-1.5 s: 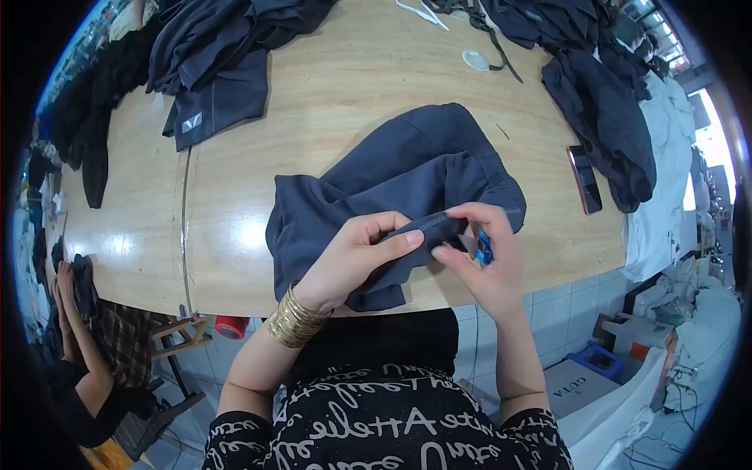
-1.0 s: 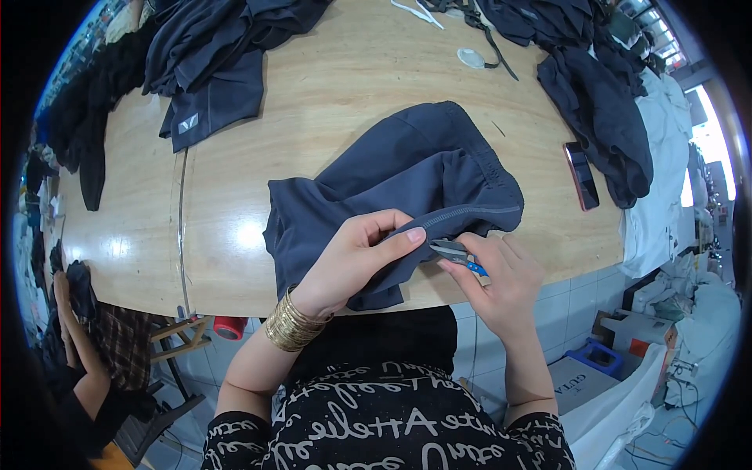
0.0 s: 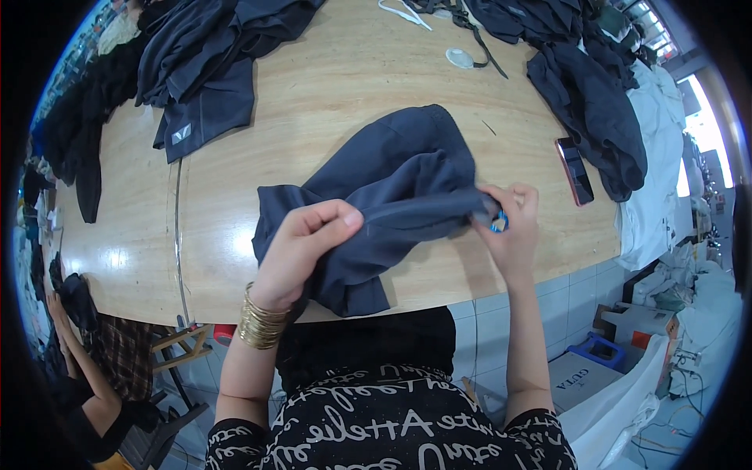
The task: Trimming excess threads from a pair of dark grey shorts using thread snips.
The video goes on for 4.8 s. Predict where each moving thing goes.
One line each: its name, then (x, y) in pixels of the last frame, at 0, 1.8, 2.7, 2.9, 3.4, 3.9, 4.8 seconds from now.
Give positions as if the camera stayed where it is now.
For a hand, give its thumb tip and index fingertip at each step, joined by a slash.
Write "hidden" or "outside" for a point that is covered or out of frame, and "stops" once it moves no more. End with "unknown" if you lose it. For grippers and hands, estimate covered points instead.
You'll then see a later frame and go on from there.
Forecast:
dark grey shorts: (378, 206) (350, 224) stops
blue-handled thread snips: (497, 217) (450, 298) (446, 293) (451, 292) (454, 289) (443, 290) (440, 289)
left hand: (356, 215)/(366, 226) (399, 283)/(400, 262) (398, 274)/(399, 261) (396, 266)/(400, 257) (393, 271)/(396, 256) (391, 271)/(386, 256) (385, 277)/(383, 262)
right hand: (478, 214)/(493, 188) (422, 297)/(422, 291) (423, 298)/(424, 288) (427, 297)/(429, 288) (428, 293)/(431, 285) (421, 294)/(423, 286) (417, 294)/(422, 287)

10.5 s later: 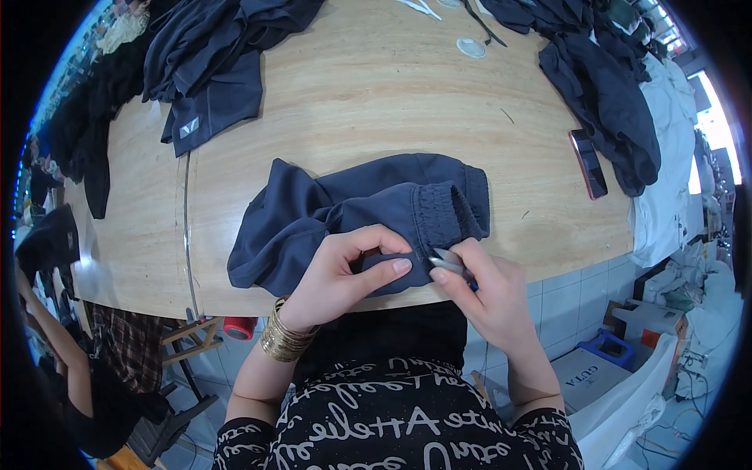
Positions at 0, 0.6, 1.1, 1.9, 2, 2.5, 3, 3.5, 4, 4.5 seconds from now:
blue-handled thread snips: (458, 269) (450, 271) (469, 265) (459, 286) (459, 285) (464, 281) (460, 282) (467, 286) (471, 277) (475, 280)
right hand: (433, 273)/(452, 268) (426, 278)/(452, 272) (437, 267)/(455, 255) (431, 287)/(447, 280) (431, 286)/(447, 279) (436, 281)/(449, 277) (432, 284)/(446, 281) (446, 265)/(453, 268) (436, 260)/(440, 250) (437, 291)/(462, 258)

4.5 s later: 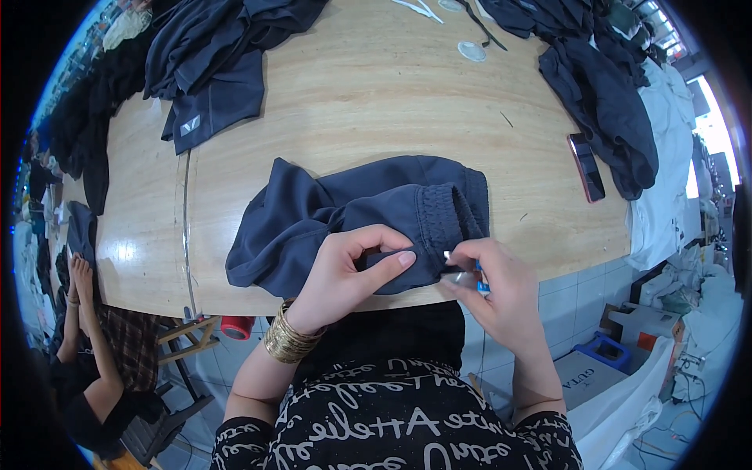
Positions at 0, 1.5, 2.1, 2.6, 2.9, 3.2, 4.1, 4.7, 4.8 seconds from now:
dark grey shorts: (358, 215) (360, 217) (358, 217) (357, 240) (370, 225) (392, 179) (403, 197) (420, 193) (418, 193)
blue-handled thread snips: (472, 280) (460, 262) (501, 251) (451, 225) (502, 168) (495, 172) (472, 187) (482, 191) (476, 192)
left hand: (410, 260)/(408, 254) (410, 267)/(412, 258) (396, 259)/(395, 249) (354, 216)/(351, 196) (283, 254)/(276, 233) (266, 213)/(264, 211) (330, 195)/(340, 199) (339, 254)/(362, 273) (362, 248)/(388, 279)
right hand: (435, 291)/(460, 258) (438, 266)/(456, 255) (460, 250)/(475, 242) (418, 221)/(425, 174) (480, 169)/(478, 152) (574, 58)/(578, 40) (441, 178)/(437, 176) (456, 181)/(457, 183) (452, 184)/(452, 185)

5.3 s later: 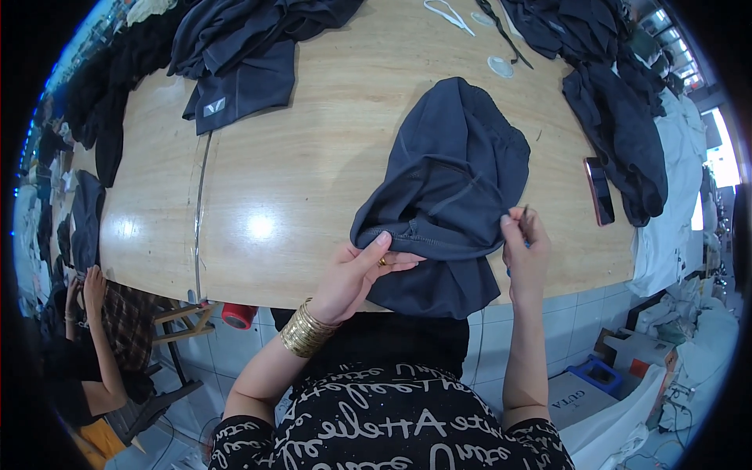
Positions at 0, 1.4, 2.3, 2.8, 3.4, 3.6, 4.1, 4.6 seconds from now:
dark grey shorts: (444, 200) (468, 172) (444, 182) (451, 178) (439, 191) (439, 193) (424, 175) (396, 187)
blue-handled thread snips: (521, 235) (622, 186) (506, 234) (513, 242) (506, 238) (504, 241) (439, 228) (418, 186)
left hand: (382, 232)/(408, 230) (318, 169)/(314, 175) (344, 215)/(353, 198) (336, 206)/(329, 190) (327, 230)/(350, 237) (321, 217)/(348, 218) (388, 253)/(424, 263) (345, 209)/(352, 199)
right hand: (504, 218)/(506, 214) (623, 155)/(622, 146) (485, 219)/(485, 213) (497, 223)/(498, 221) (495, 214)/(496, 220) (498, 212)/(498, 218) (427, 194)/(429, 201) (387, 190)/(399, 156)

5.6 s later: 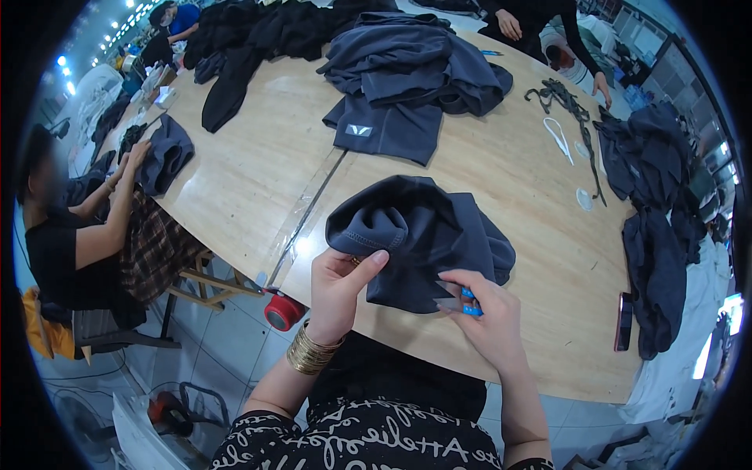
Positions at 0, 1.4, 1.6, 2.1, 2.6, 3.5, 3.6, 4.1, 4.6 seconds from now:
dark grey shorts: (421, 241) (411, 229) (411, 230) (414, 230) (413, 231) (418, 231) (419, 231) stops
blue-handled thread snips: (462, 301) (429, 258) (429, 259) (443, 257) (440, 259) (446, 263) (444, 266) (445, 263) (452, 262)
left hand: (382, 256)/(381, 234) (387, 251)/(383, 230) (387, 252)/(383, 231) (388, 252)/(386, 230) (381, 246)/(386, 233) (385, 245)/(396, 236) (387, 247)/(399, 237) stops
right hand: (445, 300)/(449, 277) (410, 266)/(431, 246) (409, 266)/(430, 249) (423, 260)/(442, 250) (422, 265)/(443, 249) (427, 268)/(446, 258) (424, 270)/(444, 258) (425, 266)/(446, 255) (434, 264)/(453, 253)

